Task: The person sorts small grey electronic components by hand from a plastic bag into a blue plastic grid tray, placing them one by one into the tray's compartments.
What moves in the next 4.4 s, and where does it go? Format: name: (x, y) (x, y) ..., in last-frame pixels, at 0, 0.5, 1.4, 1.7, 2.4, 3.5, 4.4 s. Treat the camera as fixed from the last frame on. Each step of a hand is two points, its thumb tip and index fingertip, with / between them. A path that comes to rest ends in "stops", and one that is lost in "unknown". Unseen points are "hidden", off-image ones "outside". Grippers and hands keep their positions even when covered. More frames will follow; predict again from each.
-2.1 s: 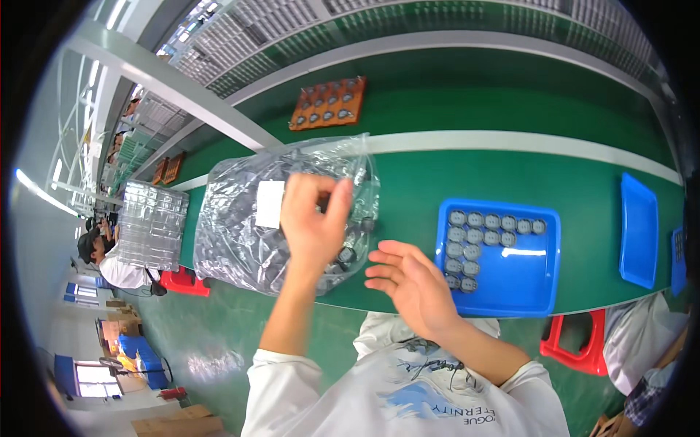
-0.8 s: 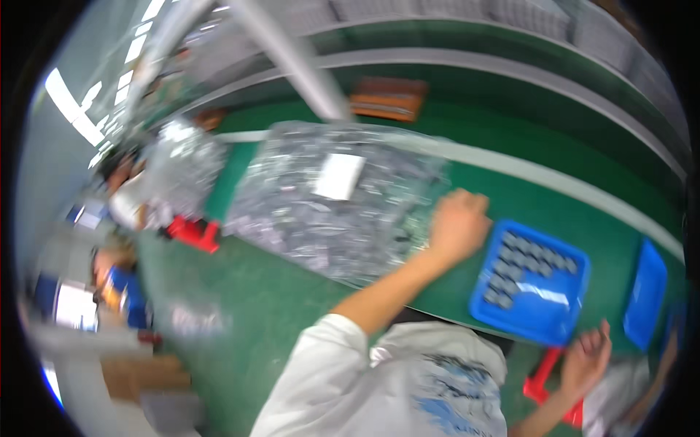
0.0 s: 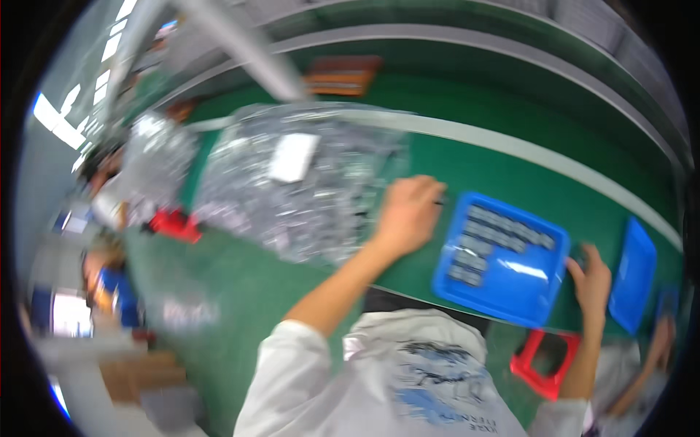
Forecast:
small grey component: hidden (427, 204) (495, 244) (524, 263) (527, 251) stops
small grey component: hidden (570, 270) (567, 268) (535, 271) (538, 256) stops
small grey component: hidden hidden hidden hidden hidden (528, 287) (567, 277)
left hand: (435, 207)/(439, 194) (413, 214)/(422, 199) (472, 255)/(486, 246) (508, 279)/(512, 273) (512, 264)/(515, 261) (499, 307)/(509, 292) (487, 294)/(500, 288)
right hand: (568, 262)/(583, 247) (564, 282)/(573, 271) (564, 282)/(568, 276) (534, 288)/(536, 282) (539, 272)/(541, 270) (517, 300)/(516, 261) (559, 292)/(565, 281)

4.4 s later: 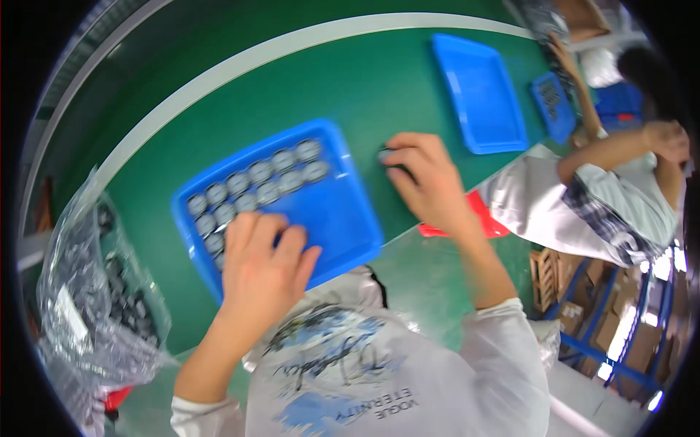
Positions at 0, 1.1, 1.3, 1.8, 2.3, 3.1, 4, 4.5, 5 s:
small grey component: (387, 156) (285, 208) (281, 207) stops
left hand: (299, 256)/(304, 240) (274, 237)/(270, 228) (266, 233)/(267, 223) (265, 233)/(264, 226) (247, 214)/(248, 197) (235, 204)/(238, 160) (233, 245)/(207, 184) (222, 244)/(191, 191) (162, 255)/(137, 223)
right hand: (394, 174)/(391, 159) (312, 221)/(304, 216) (309, 221)/(302, 215) (307, 222)/(296, 217) (327, 183)/(321, 167) (418, 144)/(419, 134) (420, 144)/(422, 134) (420, 145)/(420, 135) (403, 152)/(407, 140)

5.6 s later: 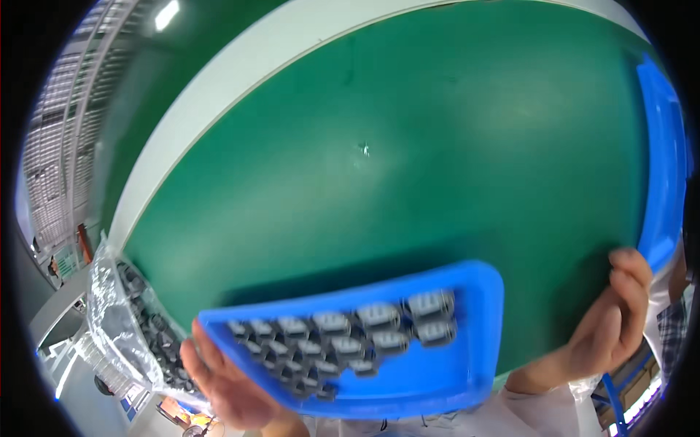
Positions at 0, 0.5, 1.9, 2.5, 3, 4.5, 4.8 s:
small grey component: hidden hidden hidden hidden hidden (437, 365) (420, 344)
small grey component: hidden hidden hidden hidden (609, 252) (563, 272) (562, 279)
left hand: (213, 397)/(184, 334) (179, 362)/(162, 337) (163, 333)/(152, 332) (235, 412)/(179, 397) (246, 339)/(238, 329) (424, 370)/(417, 370) (406, 347)/(407, 349)
right hand: (616, 321)/(622, 272) (614, 294)/(614, 258) unknown

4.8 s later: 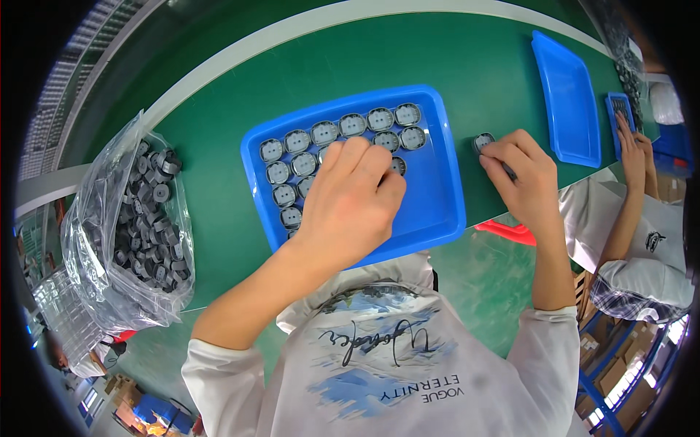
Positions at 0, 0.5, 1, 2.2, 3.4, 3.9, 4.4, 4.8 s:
small grey component: (483, 143) (420, 163) stops
small grey component: hidden hidden hidden (380, 211) (355, 199) (350, 199) (351, 199) (347, 203)
small grey component: hidden hidden hidden hidden (477, 173) (470, 168) (374, 193) (374, 194)
left hand: (384, 197)/(385, 190) (360, 189)/(363, 180) (363, 191)/(362, 185) (378, 234)/(376, 214) (344, 226)/(349, 213) (342, 222)/(346, 211) (343, 225)/(350, 210) (336, 176)/(347, 162)
right hand: (485, 160)/(488, 151) (437, 176)/(435, 170) (442, 182)/(437, 174) (501, 144)/(504, 121) (491, 189)/(487, 169) (481, 186)/(481, 180) (387, 209)/(390, 207) (409, 193)/(396, 176)

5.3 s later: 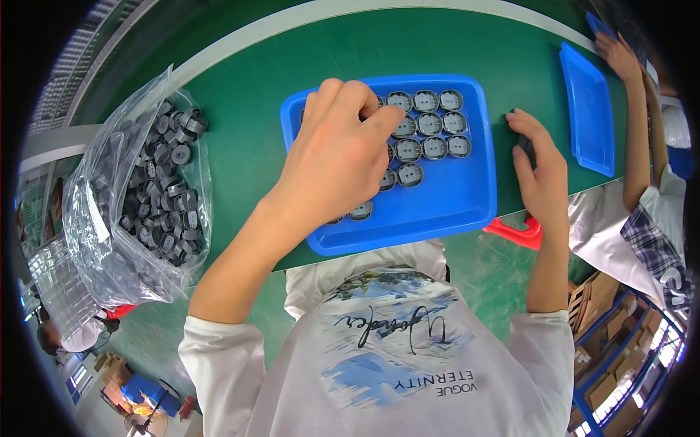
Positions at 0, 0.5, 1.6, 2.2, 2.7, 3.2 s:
small grey component: (525, 144) (521, 146) (436, 170) hidden hidden hidden
left hand: (372, 144)/(397, 116) (351, 220)/(378, 157) (191, 177)/(164, 152) (189, 166)/(172, 147) (192, 167)/(175, 147) (195, 168)/(178, 147)
right hand: (517, 149)/(514, 119) (523, 158)/(527, 139) (447, 190)/(447, 177) (382, 209)/(370, 187) (364, 198)/(356, 166) (359, 194)/(361, 158)

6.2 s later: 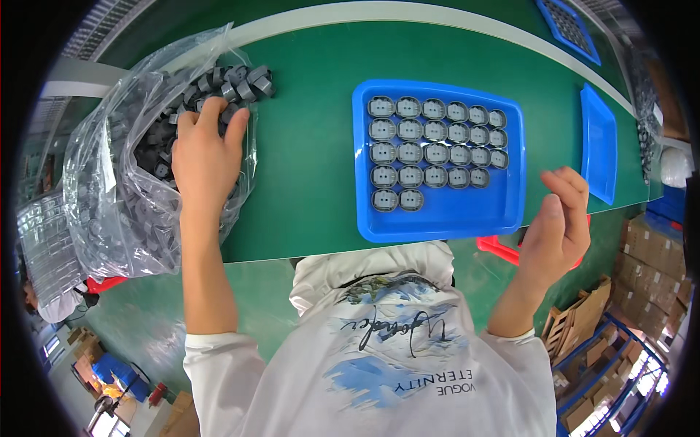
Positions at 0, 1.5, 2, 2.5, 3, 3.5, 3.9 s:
small grey component: hidden (276, 159) (257, 162) (259, 163) (259, 162) (395, 203) (415, 198)
small grey component: hidden (574, 189) (594, 199) (571, 205) stops
left hand: (240, 114)/(221, 107) (270, 154)/(267, 143) (262, 186)/(263, 161) (258, 181)/(259, 163) (261, 175)/(259, 164) (371, 218)/(383, 208) (402, 216)/(415, 209)
right hand: (532, 198)/(536, 176) (547, 162)/(548, 149) (550, 176)/(557, 156) (528, 181)/(528, 160) (521, 187)/(529, 179) (529, 185)/(524, 172) (533, 186)/(532, 177)

